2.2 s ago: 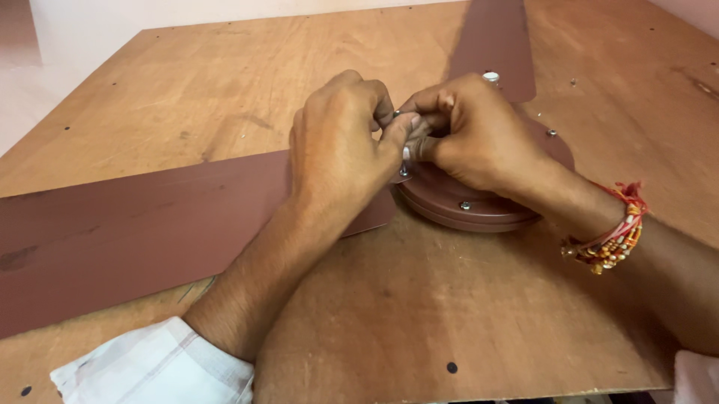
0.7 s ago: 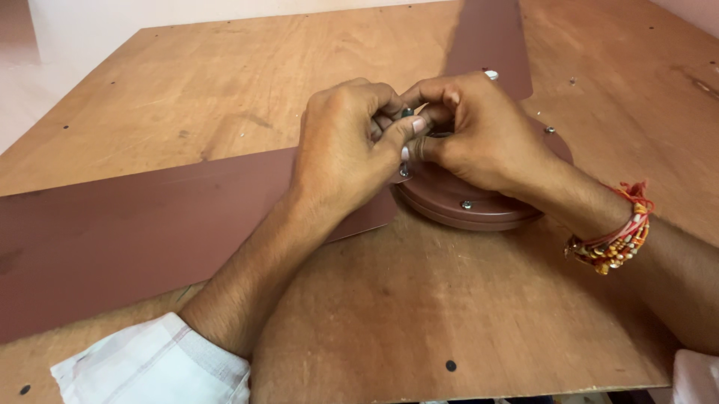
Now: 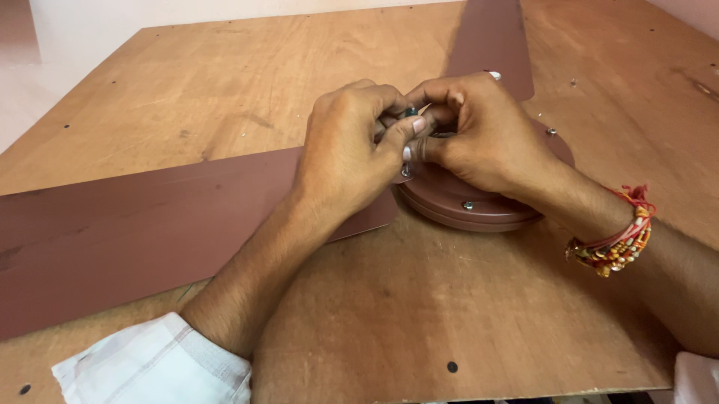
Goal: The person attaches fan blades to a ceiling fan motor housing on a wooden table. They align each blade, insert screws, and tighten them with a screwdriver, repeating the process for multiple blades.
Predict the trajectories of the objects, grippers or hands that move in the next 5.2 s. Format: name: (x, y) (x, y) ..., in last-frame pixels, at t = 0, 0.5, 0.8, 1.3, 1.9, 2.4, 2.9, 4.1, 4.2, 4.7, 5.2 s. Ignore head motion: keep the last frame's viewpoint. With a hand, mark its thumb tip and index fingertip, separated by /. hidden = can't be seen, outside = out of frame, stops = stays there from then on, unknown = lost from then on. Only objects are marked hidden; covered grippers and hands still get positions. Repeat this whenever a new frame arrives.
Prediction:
left hand: (419, 121)/(405, 119) (419, 125)/(405, 124) (424, 123)/(397, 126) (419, 131)/(397, 133) (421, 130)/(391, 131) (418, 130)/(396, 139) (413, 131)/(410, 129) (418, 122)/(386, 131) (416, 120)/(384, 134) (412, 130)/(389, 141) (417, 127)/(396, 135)
right hand: (404, 148)/(392, 119) (404, 151)/(393, 120) (409, 153)/(394, 122) (403, 155)/(388, 122) (408, 151)/(382, 124) (404, 155)/(386, 127) (405, 155)/(398, 137) (410, 153)/(395, 139) (406, 155)/(391, 137) (408, 158)/(387, 135) (404, 150)/(388, 129)

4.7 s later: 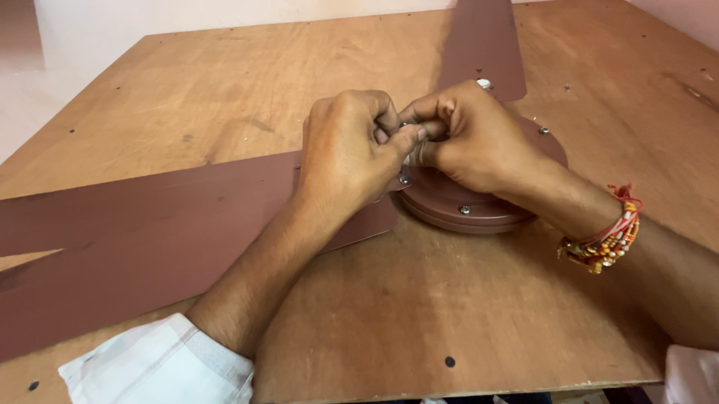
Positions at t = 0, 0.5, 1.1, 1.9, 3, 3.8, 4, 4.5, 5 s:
green-handled screwdriver: (403, 148) (406, 147) (410, 131) (444, 98) (455, 88) (523, 24) (563, 109) (526, 154) (528, 168)
brown fan motor with two blades: (481, 187) (481, 187) (481, 187) (468, 179) (445, 175) (445, 175) (445, 175) (439, 177) (436, 174)
single brown fan blade: (124, 204) (124, 204) (124, 204) (124, 204) (156, 211) (154, 213) (150, 234) (151, 239) (168, 232)
left hand: (411, 132)/(389, 142) (417, 129)/(395, 137) (436, 155)/(391, 128) (369, 164)/(361, 137) (307, 232)/(300, 167) (306, 236)/(291, 169) (311, 247)/(292, 176) (312, 252)/(294, 184) (396, 157)/(373, 127)
right hand: (407, 159)/(387, 136) (403, 151)/(388, 130) (408, 136)/(399, 114) (436, 97)/(434, 77) (445, 92)/(444, 78) (517, 42)/(509, 60) (563, 105)/(557, 129) (521, 157)/(526, 177) (522, 172)/(528, 193)

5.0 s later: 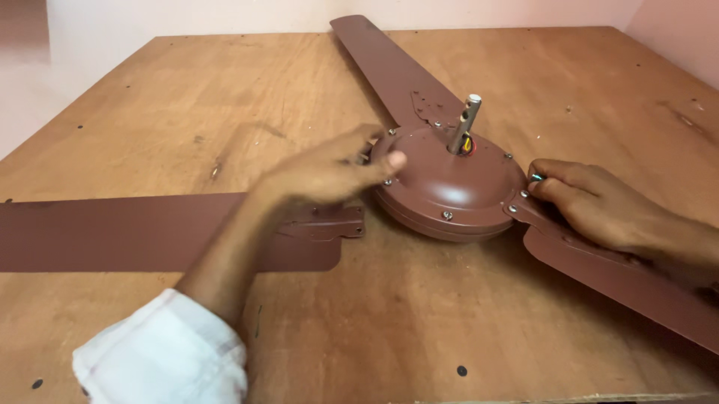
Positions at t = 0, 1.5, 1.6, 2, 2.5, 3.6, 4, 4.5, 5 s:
green-handled screwdriver: (538, 177) (564, 201) (564, 202) (565, 205) (565, 212) (552, 193) (493, 126) (410, 129) (406, 132)
brown fan motor with two blades: (447, 180) (459, 213) (458, 214) (458, 211) (460, 207) (459, 180) (462, 184) (461, 193) (461, 193)
left hand: (406, 162)/(383, 131) (411, 123)/(417, 107) (412, 123)/(418, 111) (417, 123)/(421, 119) (418, 111)/(399, 104) (422, 185)/(418, 144) (400, 202)/(386, 135) (390, 181)/(392, 171) (386, 166)/(390, 161)
right hand: (532, 181)/(538, 203) (573, 213)/(567, 224) (572, 214)/(564, 224) (569, 218)/(562, 223) (566, 222)/(558, 231) (548, 202)/(541, 208) (488, 141)/(473, 128) (407, 120)/(399, 99) (398, 125)/(399, 116)

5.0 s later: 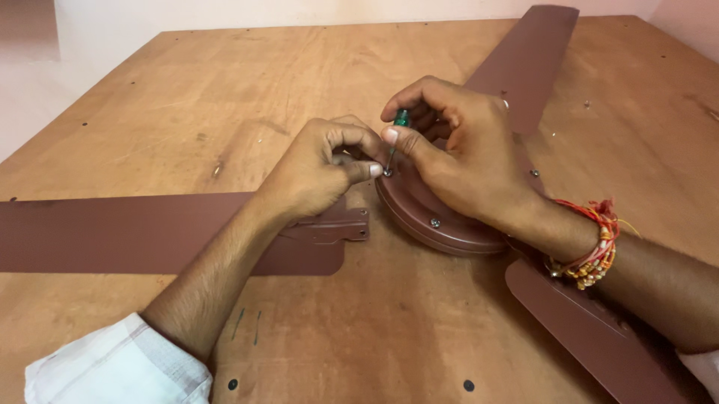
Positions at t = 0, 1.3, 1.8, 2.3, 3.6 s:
left hand: (379, 169)/(383, 164) (388, 169)/(387, 164) (392, 167)/(396, 166) (394, 169)/(396, 165) (392, 157)/(399, 162)
right hand: (389, 128)/(389, 118) (390, 123)/(388, 120) (395, 124)/(386, 117) (398, 126)/(381, 113) (398, 116)/(395, 116)

